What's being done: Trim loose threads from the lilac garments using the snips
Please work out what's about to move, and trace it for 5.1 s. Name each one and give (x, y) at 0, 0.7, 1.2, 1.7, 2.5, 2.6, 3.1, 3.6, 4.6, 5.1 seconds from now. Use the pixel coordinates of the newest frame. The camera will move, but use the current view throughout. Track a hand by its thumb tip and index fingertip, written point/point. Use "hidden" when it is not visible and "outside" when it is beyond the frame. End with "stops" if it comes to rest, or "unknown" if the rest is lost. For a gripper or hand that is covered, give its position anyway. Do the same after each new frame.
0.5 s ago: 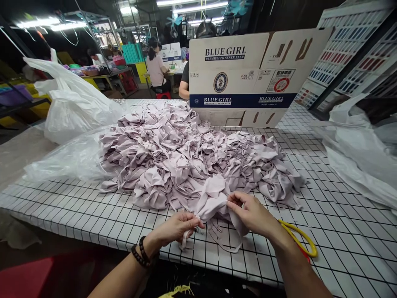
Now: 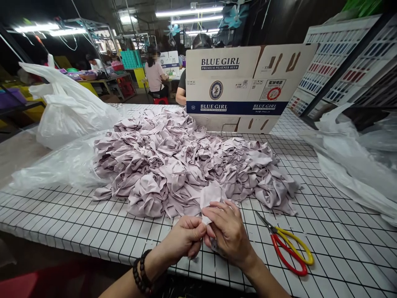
lilac garment: (213, 211) (222, 224) (222, 223) (219, 220) (217, 221) (217, 222) (216, 223) stops
red and yellow handled snips: (282, 238) (278, 237) (284, 239) (243, 232) (238, 230) (237, 231) (236, 232) (236, 233) (283, 236) (285, 236)
left hand: (208, 224)/(213, 238) (215, 213)/(219, 223) (217, 213)/(223, 221) (218, 212)/(217, 229) (219, 215)/(216, 230) (219, 215)/(216, 230) (218, 216)/(216, 232) (216, 218)/(218, 231) (200, 215)/(206, 228) (200, 219)/(205, 233)
right hand: (213, 220)/(201, 212) (282, 246)/(287, 246) (287, 250)/(295, 249) (235, 235)/(247, 231) (231, 234)/(245, 232) (234, 235)/(246, 234) (232, 234)/(248, 236) (230, 236)/(249, 238) (286, 239)/(292, 244) (288, 240)/(287, 239)

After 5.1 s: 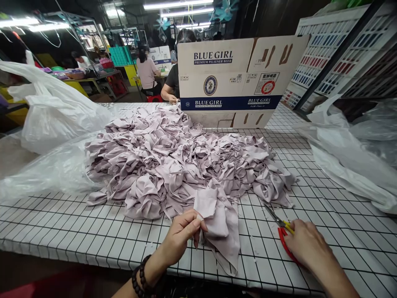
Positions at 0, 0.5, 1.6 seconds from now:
red and yellow handled snips: (285, 229) hidden (242, 245)
left hand: (200, 219)/(206, 232) (209, 220)/(215, 235) (218, 225)/(224, 242)

